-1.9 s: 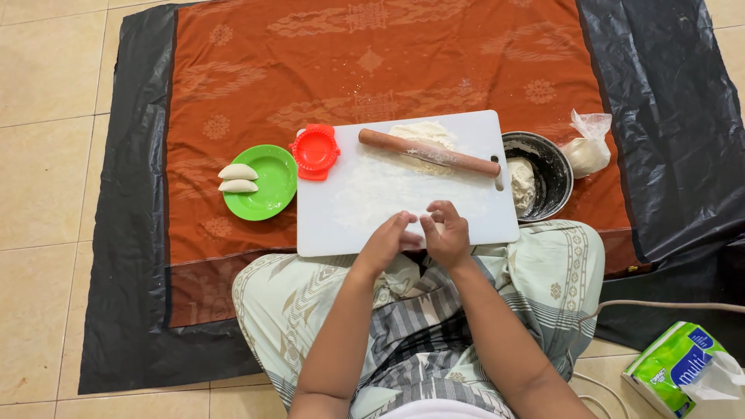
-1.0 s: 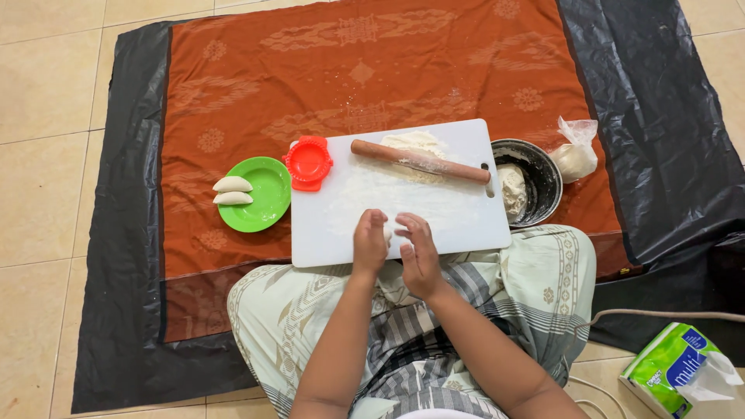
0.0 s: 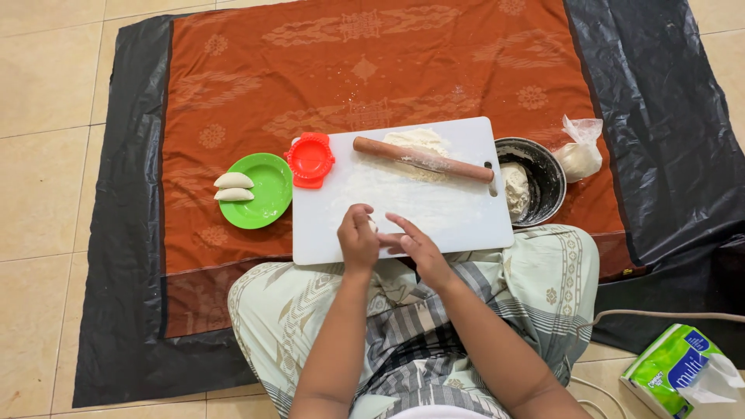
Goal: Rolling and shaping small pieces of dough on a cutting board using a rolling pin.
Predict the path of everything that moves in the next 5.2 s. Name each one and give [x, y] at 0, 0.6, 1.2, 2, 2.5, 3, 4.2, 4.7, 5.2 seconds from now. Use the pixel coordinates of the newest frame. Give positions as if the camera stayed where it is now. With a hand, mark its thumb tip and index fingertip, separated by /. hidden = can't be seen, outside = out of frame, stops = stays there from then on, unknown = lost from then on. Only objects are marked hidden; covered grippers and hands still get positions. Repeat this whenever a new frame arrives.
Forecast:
small white dough ball: [371, 226] [384, 229] [396, 231] [434, 232] [397, 223] [395, 236] [359, 231] [393, 234] [425, 238]
left hand: [357, 208]/[373, 214] [384, 218]/[404, 209] [388, 217]/[392, 208] [402, 220]/[418, 225] [402, 223]/[396, 208] [385, 213]/[395, 212] [345, 213]/[358, 226] [383, 216]/[393, 207] [398, 223]/[404, 216]
right hand: [404, 235]/[387, 213] [420, 216]/[420, 226] [422, 227]/[414, 203] [413, 219]/[426, 222] [420, 228]/[412, 201] [396, 242]/[388, 220] [419, 239]/[384, 214] [404, 230]/[398, 230] [436, 212]/[428, 209]

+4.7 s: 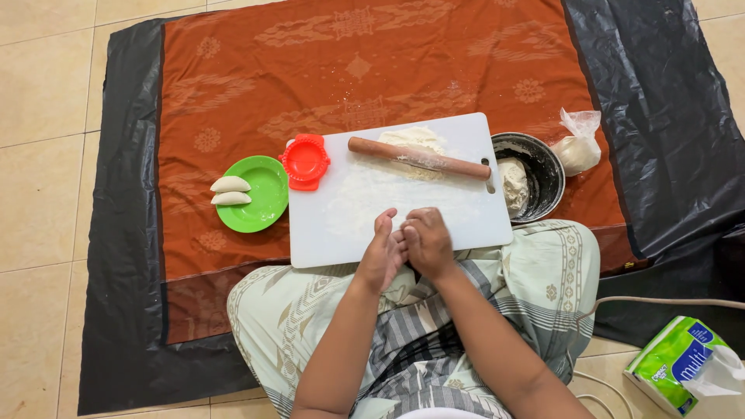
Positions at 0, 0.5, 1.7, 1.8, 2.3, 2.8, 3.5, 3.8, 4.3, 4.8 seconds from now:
small white dough ball: [396, 231] [428, 235] [428, 230] [417, 222] [387, 232] [435, 237] [384, 237] [400, 233] [425, 226] [382, 235]
left hand: [386, 213]/[396, 204] [401, 221]/[407, 213] [399, 219]/[409, 213] [405, 222]/[412, 208] [378, 211]/[390, 223] [391, 220]/[401, 217] [380, 209]/[390, 226] [387, 219]/[405, 205] [412, 226]/[415, 211] [376, 209]/[385, 225]
right hand: [407, 227]/[401, 228] [439, 208]/[431, 206] [437, 206]/[433, 205] [430, 213]/[429, 196] [395, 243]/[386, 216] [413, 223]/[425, 243] [398, 240]/[394, 220] [422, 217]/[412, 223] [449, 208]/[437, 197] [400, 244]/[395, 219]

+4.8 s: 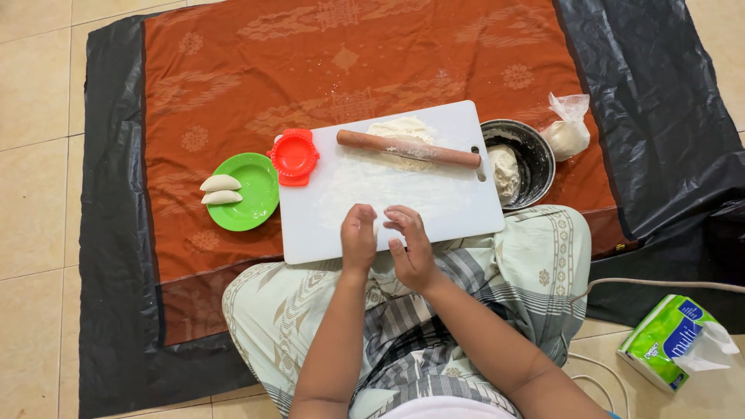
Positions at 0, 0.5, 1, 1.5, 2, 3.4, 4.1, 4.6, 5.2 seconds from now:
small white dough ball: [374, 229] [422, 227] [367, 226] [399, 224] [431, 221] [395, 216] [413, 221] [426, 225] [375, 236]
left hand: [367, 203]/[377, 219] [384, 214]/[394, 209] [352, 209]/[366, 217] [371, 204]/[394, 196] [392, 218]/[398, 205] [396, 213]/[396, 199] [356, 211]/[389, 201] [377, 215]/[393, 208] [362, 214]/[381, 231]
right hand: [392, 237]/[386, 212] [402, 215]/[413, 223] [390, 232]/[376, 211] [402, 220]/[395, 213] [416, 211]/[423, 203] [415, 212]/[405, 190] [405, 219]/[398, 212] [446, 198]/[420, 226] [397, 238]/[390, 213]

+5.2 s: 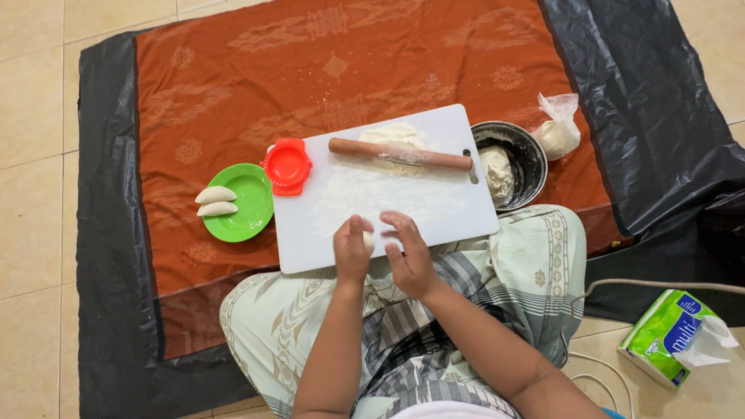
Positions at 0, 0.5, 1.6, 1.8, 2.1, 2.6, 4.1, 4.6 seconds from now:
small white dough ball: [368, 240] [403, 219] [412, 217] [412, 218] [379, 237] [370, 239] hidden [396, 219]
left hand: [354, 218]/[373, 234] [333, 211]/[369, 206] [327, 212]/[348, 213] [339, 214]/[353, 213] [371, 215]/[374, 198] [345, 209]/[367, 219] [354, 215]/[386, 205] [391, 223]/[393, 201]
right hand: [388, 240]/[381, 215] [405, 223]/[392, 203] [410, 216]/[410, 198] [410, 217]/[410, 201] [379, 243]/[374, 216] [381, 251]/[373, 220] [408, 212]/[392, 215] [420, 210]/[408, 191]

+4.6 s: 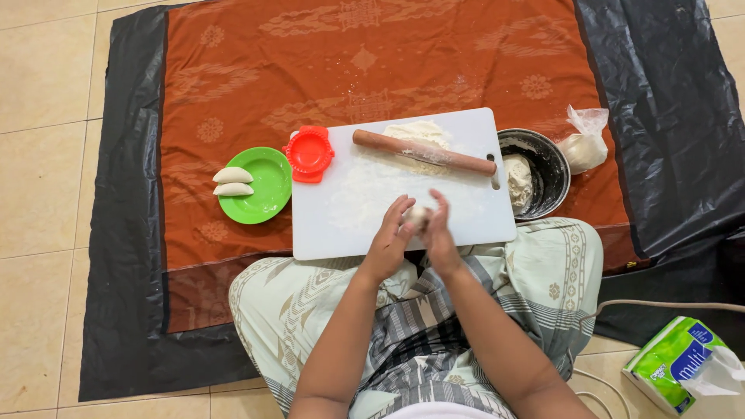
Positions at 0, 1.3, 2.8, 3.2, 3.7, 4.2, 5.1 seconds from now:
small white dough ball: [416, 216] [428, 226] [407, 220] [385, 235] [435, 227] [397, 216] [436, 227]
left hand: [410, 220]/[414, 199] [404, 219]/[402, 201] [405, 218]/[405, 203] [368, 210]/[390, 220] [398, 214]/[415, 208] [392, 209]/[394, 196] [390, 210]/[402, 209]
right hand: [442, 210]/[429, 190] [448, 203]/[433, 200] [427, 219]/[415, 196] [414, 233]/[400, 221] [417, 214]/[428, 219] [423, 219]/[408, 201] [416, 215]/[425, 214]

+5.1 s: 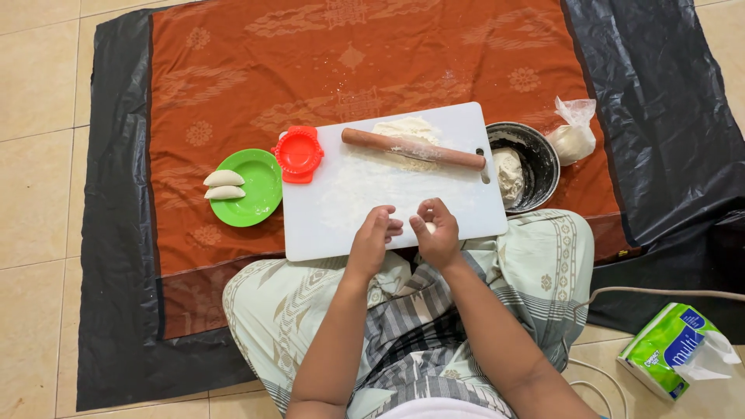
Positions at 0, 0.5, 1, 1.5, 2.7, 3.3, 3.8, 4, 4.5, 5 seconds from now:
small white dough ball: [430, 227] [364, 215] [393, 222] [423, 229] [438, 226] [437, 227] [436, 227] [435, 227] hidden hidden
left hand: [383, 212]/[395, 211] [351, 203]/[359, 200] [374, 208]/[383, 201] [401, 218]/[397, 203] [389, 219]/[394, 213] [372, 207]/[380, 231] [377, 209]/[398, 203] [391, 217]/[396, 216] [355, 206]/[366, 220] [377, 212]/[396, 205]
right hand: [409, 216]/[418, 214] [402, 231]/[381, 201] [397, 229]/[386, 221] [437, 211]/[426, 199] [417, 215]/[427, 211] [407, 233]/[399, 221] [415, 218]/[414, 200] [420, 215]/[431, 210] [401, 241]/[385, 216] [416, 218]/[406, 222]

